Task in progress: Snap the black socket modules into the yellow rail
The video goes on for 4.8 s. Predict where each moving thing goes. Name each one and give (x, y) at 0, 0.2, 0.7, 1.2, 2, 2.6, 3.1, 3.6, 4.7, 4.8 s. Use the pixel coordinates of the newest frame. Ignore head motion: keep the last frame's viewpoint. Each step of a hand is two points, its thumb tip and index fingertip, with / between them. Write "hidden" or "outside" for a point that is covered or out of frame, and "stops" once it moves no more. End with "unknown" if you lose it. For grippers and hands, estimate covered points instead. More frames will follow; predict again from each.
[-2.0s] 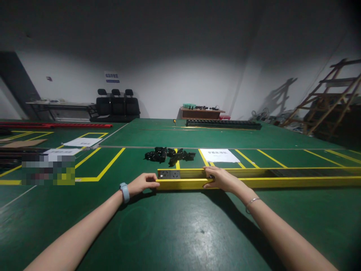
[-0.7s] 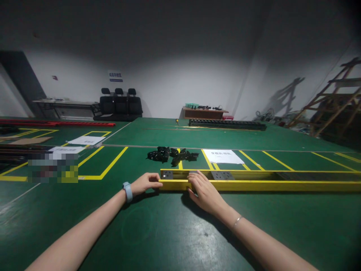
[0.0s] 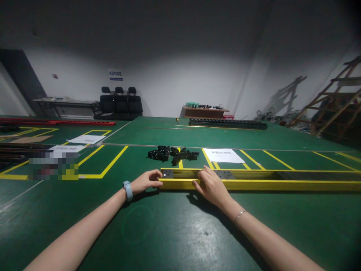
black module with white button: (168, 174) (168, 174) (174, 175) (177, 174) (189, 174) hidden hidden hidden hidden hidden
black square-faced module: hidden hidden hidden hidden hidden hidden (158, 153) (158, 159) (154, 173) (155, 173)
left hand: (163, 185)/(162, 180) (163, 185)/(162, 179) (163, 184)/(169, 179) (164, 185)/(168, 181) (163, 184)/(167, 180) (155, 166)/(158, 170) (159, 158)/(160, 150) (160, 163)/(158, 156) (157, 170)/(154, 171) (158, 171)/(155, 171)
right hand: (195, 182)/(198, 183) (198, 179)/(201, 182) (195, 184)/(193, 183) (184, 195)/(177, 186) (188, 192)/(181, 181) (190, 188)/(185, 178) stops

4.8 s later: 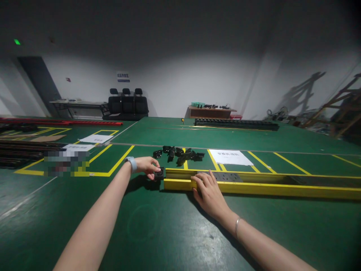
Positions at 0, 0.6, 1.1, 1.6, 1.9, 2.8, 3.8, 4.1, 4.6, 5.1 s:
black square-faced module: (160, 173) (162, 174) (166, 174) (179, 175) (184, 175) (193, 174) stops
black square-faced module: (157, 154) (157, 154) (157, 154) (157, 154) (157, 154) (158, 154) (161, 161) (161, 162) (160, 166) (158, 170)
left hand: (163, 171)/(160, 171) (165, 172)/(163, 172) (166, 175)/(161, 179) (173, 181)/(175, 179) (176, 182)/(179, 179) (158, 161)/(156, 150) (162, 163)/(162, 158) (161, 161)/(160, 156) (159, 163)/(162, 157) (158, 164)/(160, 163)

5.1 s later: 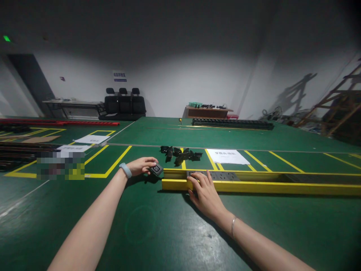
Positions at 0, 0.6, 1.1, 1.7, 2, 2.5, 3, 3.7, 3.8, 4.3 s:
black square-faced module: (156, 170) (157, 174) (159, 175) (158, 173) (158, 174) (158, 175) (159, 174) (169, 174) (171, 174) (181, 175)
left hand: (156, 164)/(158, 163) (159, 168)/(158, 168) (162, 169)/(161, 169) (158, 170)/(160, 169) (159, 171)/(161, 171) (159, 171)/(161, 171) (162, 170)/(159, 173) (160, 175)/(165, 177) (161, 175)/(167, 177) (170, 182)/(178, 178)

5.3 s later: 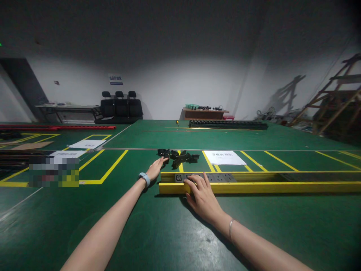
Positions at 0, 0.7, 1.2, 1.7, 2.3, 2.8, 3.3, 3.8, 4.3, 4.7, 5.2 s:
long yellow rail: (260, 185) (260, 185) (260, 185) (260, 185) (260, 185) (260, 185) (260, 185) (260, 185) (260, 185) (261, 185) (244, 185)
black socket module: (166, 160) (165, 166) (165, 166) (155, 163) (155, 179) (155, 177) (157, 178) (162, 178) (169, 178) (122, 178) (122, 178)
left hand: (163, 159)/(168, 159) (166, 170)/(164, 165) (166, 175)/(165, 169) (159, 170)/(158, 160) (153, 190)/(160, 176) (154, 190)/(159, 175) (160, 189)/(152, 186) (162, 191)/(153, 188) (165, 191)/(159, 190) (166, 186)/(162, 186) (120, 185)/(120, 183)

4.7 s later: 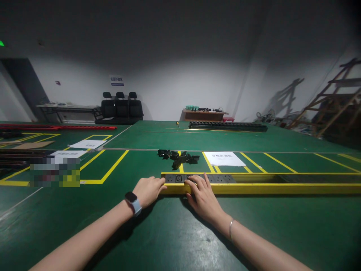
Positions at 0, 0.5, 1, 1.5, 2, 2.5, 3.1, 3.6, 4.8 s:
long yellow rail: (260, 186) (244, 186) (238, 186) (236, 186) (237, 187) (234, 186) (238, 187) (241, 187) (237, 187)
black socket module: (220, 178) (220, 178) (220, 178) (220, 178) (220, 178) (220, 178) (220, 178) (220, 178) (178, 179)
black socket module: (230, 178) (230, 178) (230, 178) (230, 178) (183, 177) (184, 178) (191, 178) (203, 179) (207, 179)
left hand: (167, 187)/(163, 187) (121, 186)/(121, 184) (115, 187)/(113, 182) stops
right hand: (191, 193)/(185, 183) (193, 190)/(191, 179) (187, 193)/(180, 179) (188, 186)/(188, 181) (180, 174)/(188, 182) (182, 174)/(191, 182) (189, 194)/(185, 182) (200, 189)/(198, 185) (179, 196)/(175, 177)

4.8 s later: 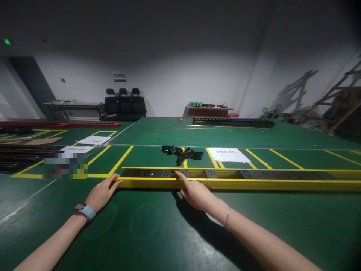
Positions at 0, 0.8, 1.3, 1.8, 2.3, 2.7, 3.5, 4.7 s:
black module with white button: (155, 173) (155, 173) (155, 173) (155, 173) (155, 173) (155, 173) (155, 173) (168, 173)
black socket module: (166, 173) (166, 173) (166, 174) (166, 173) (166, 174) (170, 174) (182, 174) (204, 173)
black socket module: (183, 174) (201, 174) stops
left hand: (122, 181)/(120, 178) (122, 181)/(120, 177) (121, 182)/(121, 178) (122, 181)/(120, 177) (122, 181)/(120, 178) (121, 181)/(120, 177) (122, 181)/(120, 178) (144, 181)/(135, 179)
right hand: (184, 190)/(179, 172) (192, 185)/(195, 180) (171, 192)/(167, 171) (171, 189)/(166, 173) (169, 190)/(163, 173) (173, 189)/(169, 174) (175, 187)/(177, 181) (168, 189)/(166, 171)

